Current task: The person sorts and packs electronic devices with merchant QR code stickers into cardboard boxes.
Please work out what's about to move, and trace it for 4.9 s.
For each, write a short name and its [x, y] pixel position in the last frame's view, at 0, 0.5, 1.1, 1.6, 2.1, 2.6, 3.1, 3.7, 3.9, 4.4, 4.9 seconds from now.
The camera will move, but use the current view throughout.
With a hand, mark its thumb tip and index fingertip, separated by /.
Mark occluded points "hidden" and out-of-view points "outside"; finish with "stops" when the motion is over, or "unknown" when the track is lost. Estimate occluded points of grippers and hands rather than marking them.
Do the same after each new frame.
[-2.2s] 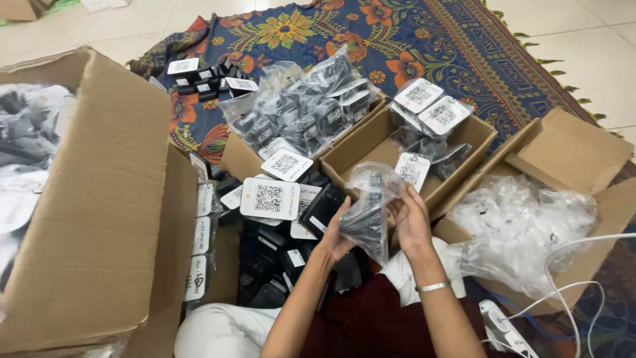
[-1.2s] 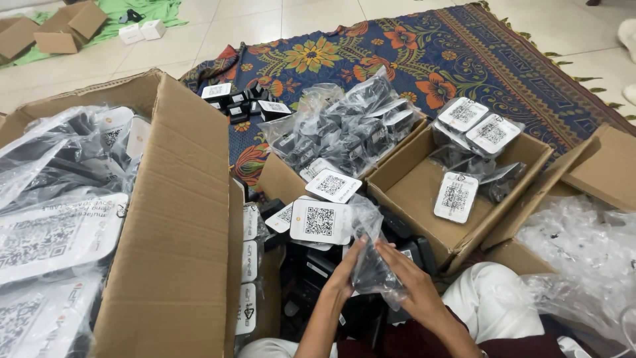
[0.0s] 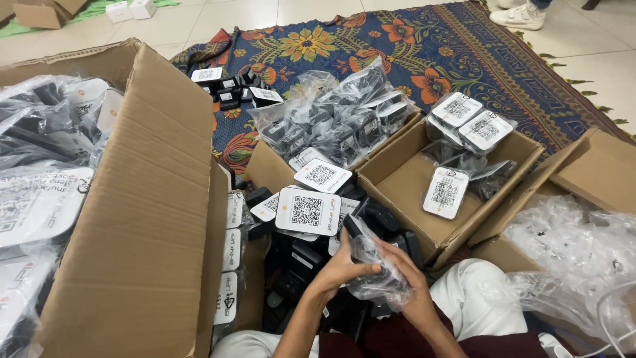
black QR payment device: [370, 254] [367, 255] [379, 259] [365, 254] [379, 245] [349, 233] [308, 208] [275, 179] [261, 150] [266, 195] [250, 188]
clear plastic bag: [379, 273] [382, 287] [383, 296] [376, 292] [405, 277] [379, 272] [365, 279] [298, 191] [279, 168] [301, 180] [277, 191]
left hand: [379, 270]/[346, 223] [344, 240]/[355, 221] [387, 295]/[393, 267] [354, 250]/[348, 210] [375, 257]/[349, 231] [344, 237]/[317, 227] [293, 218]/[280, 222] [288, 209]/[249, 205] [287, 209]/[256, 201] [296, 209]/[268, 200] [304, 214]/[286, 199]
right hand: [374, 286]/[375, 248] [379, 291]/[384, 270] [374, 292]/[393, 238] [375, 300]/[370, 269] [415, 268]/[417, 249] [392, 279]/[398, 247] [380, 272]/[376, 222] [289, 184]/[287, 147] [274, 157]/[270, 122] [273, 187]/[272, 187] [282, 205]/[265, 181]

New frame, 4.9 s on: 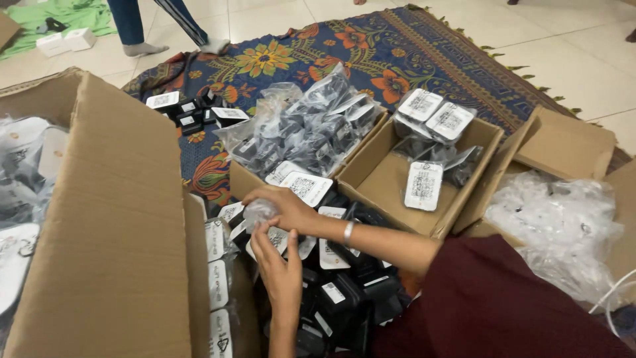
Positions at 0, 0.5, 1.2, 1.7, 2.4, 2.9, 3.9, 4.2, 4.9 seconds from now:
clear plastic bag: [260, 213] [482, 189] [517, 252] [473, 241] [481, 251] [475, 257] hidden hidden hidden
black QR payment device: [423, 185] [423, 185] [423, 185] [423, 185] [423, 185] [423, 185] [416, 169] [422, 175] [400, 169]
clear plastic bag: [423, 183] [423, 183] [423, 183] [423, 183] [423, 183] [423, 183] [416, 167] [422, 172] [402, 169]
left hand: [293, 232]/[271, 220] [364, 272]/[364, 247] [539, 283]/[545, 263] [490, 252]/[467, 241] [474, 242]/[473, 226] [466, 261]/[463, 257] [412, 172]/[401, 166] [428, 181]/[392, 162] [414, 173]/[385, 152]
right hand: [267, 226]/[246, 205] [467, 200]/[483, 176] [454, 228]/[449, 235] [451, 221]/[462, 235] [502, 265]/[497, 267] [475, 266]/[480, 275] [422, 186]/[423, 189] [422, 181]/[424, 183] [419, 180]/[421, 185]

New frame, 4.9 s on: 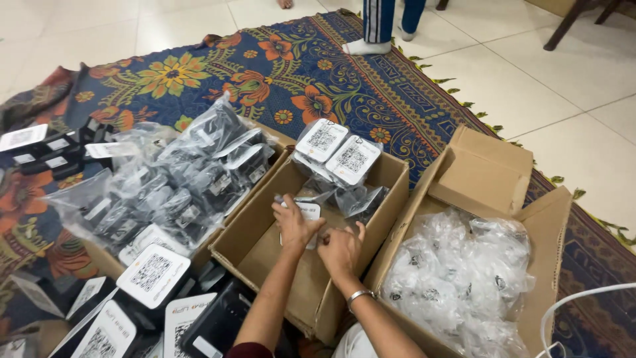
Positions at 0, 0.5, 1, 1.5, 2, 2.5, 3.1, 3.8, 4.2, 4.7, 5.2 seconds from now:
black QR payment device: [303, 219] [223, 301] [186, 342] [166, 348] outside outside [104, 252] [111, 269] [63, 284] stops
clear plastic bag: [306, 219] [234, 312] outside outside outside outside outside outside outside outside [291, 338]
left hand: [322, 221]/[287, 198] [224, 313]/[186, 287] outside/[153, 331] outside/[137, 326] outside/[129, 337] outside/[112, 354] outside outside/[33, 355] outside/[55, 348] outside outside
right hand: [322, 236]/[324, 241] [320, 242]/[324, 243] [294, 314]/[299, 301] outside outside outside [125, 240]/[120, 245] [116, 268]/[115, 244] [116, 324]/[112, 301] outside/[215, 336] [308, 330]/[302, 315]

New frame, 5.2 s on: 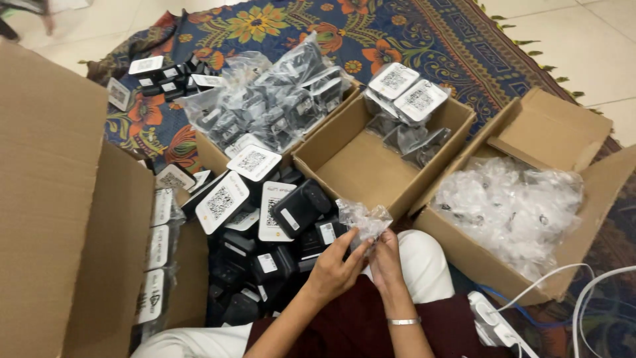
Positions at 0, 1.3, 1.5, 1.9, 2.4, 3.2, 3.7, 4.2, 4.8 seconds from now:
black QR payment device: [427, 146] [427, 146] [439, 132] [422, 144] [401, 155] [311, 236] [282, 235] [281, 232] [289, 254]
clear plastic bag: [427, 144] [427, 144] [441, 132] [421, 142] [405, 155] [313, 236] [282, 238] [280, 235] [275, 261]
left hand: [360, 257]/[369, 237] [439, 156]/[439, 149] [426, 138]/[449, 113] [422, 149]/[440, 135] [385, 169]/[394, 149] [288, 238]/[276, 210] [219, 213]/[250, 199] [251, 219]/[274, 207] [268, 257]/[286, 225]
right hand: [368, 235]/[365, 223] [427, 209]/[447, 193] [426, 211]/[442, 197] [416, 216]/[435, 199] [418, 218]/[436, 198] [352, 223]/[344, 209] [307, 257]/[303, 225] [306, 254]/[300, 219] [284, 287]/[250, 262]

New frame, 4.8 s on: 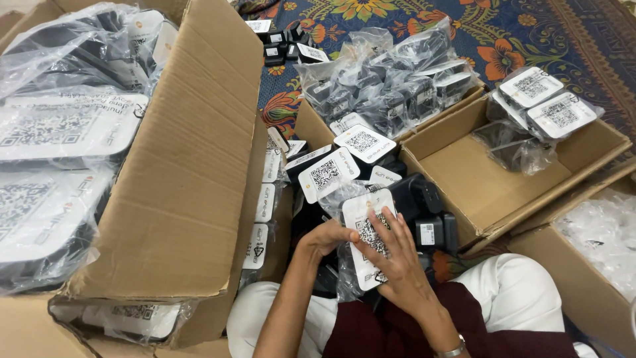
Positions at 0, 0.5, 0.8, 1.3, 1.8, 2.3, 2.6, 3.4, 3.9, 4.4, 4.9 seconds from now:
black QR payment device: [373, 239] [370, 226] [383, 238] [380, 232] [387, 223] [390, 229] [394, 223] [398, 217] [389, 221] [386, 221] [383, 221]
clear plastic bag: [358, 242] [362, 243] [367, 249] [377, 250] [402, 233] [410, 244] [414, 236] [418, 229] [417, 228] [419, 231] [418, 234]
left hand: [354, 236]/[369, 211] [358, 240]/[374, 220] [373, 257]/[387, 239] [392, 249]/[390, 236] [357, 193]/[365, 184] [382, 220]/[377, 196] [384, 216]/[376, 190] [380, 207]/[380, 200] [373, 204]/[377, 207] [367, 200]/[371, 205] [363, 198]/[368, 203]
right hand: [370, 269]/[352, 237] [373, 262]/[363, 242] [368, 268]/[381, 226] [372, 268]/[372, 228] [411, 242]/[417, 211] [422, 245]/[418, 210] [435, 235]/[416, 223] [449, 229]/[422, 217] [430, 230]/[421, 218] [423, 226]/[418, 218] [419, 231]/[425, 219]

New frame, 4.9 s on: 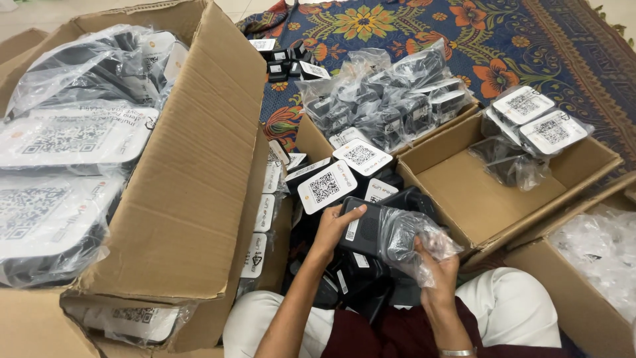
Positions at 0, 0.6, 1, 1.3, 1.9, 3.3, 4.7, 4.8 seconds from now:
black QR payment device: [381, 231] [375, 233] [371, 227] [364, 224] [355, 215] [290, 151] stops
clear plastic bag: [415, 244] [407, 249] [406, 245] [414, 247] [406, 288] [411, 252] [555, 275] [544, 278]
left hand: [362, 208]/[367, 213] [356, 207]/[363, 212] [346, 201]/[354, 206] [339, 200]/[345, 201] [343, 200]/[337, 205] [355, 178]/[347, 160] [572, 283]/[569, 267] [556, 288]/[542, 283]
right hand: [417, 241]/[422, 229] [419, 254]/[424, 246] [416, 248]/[429, 253] [429, 248]/[435, 231] [420, 267]/[428, 265] [426, 239]/[426, 227] [542, 280]/[534, 272] [523, 286]/[516, 284]

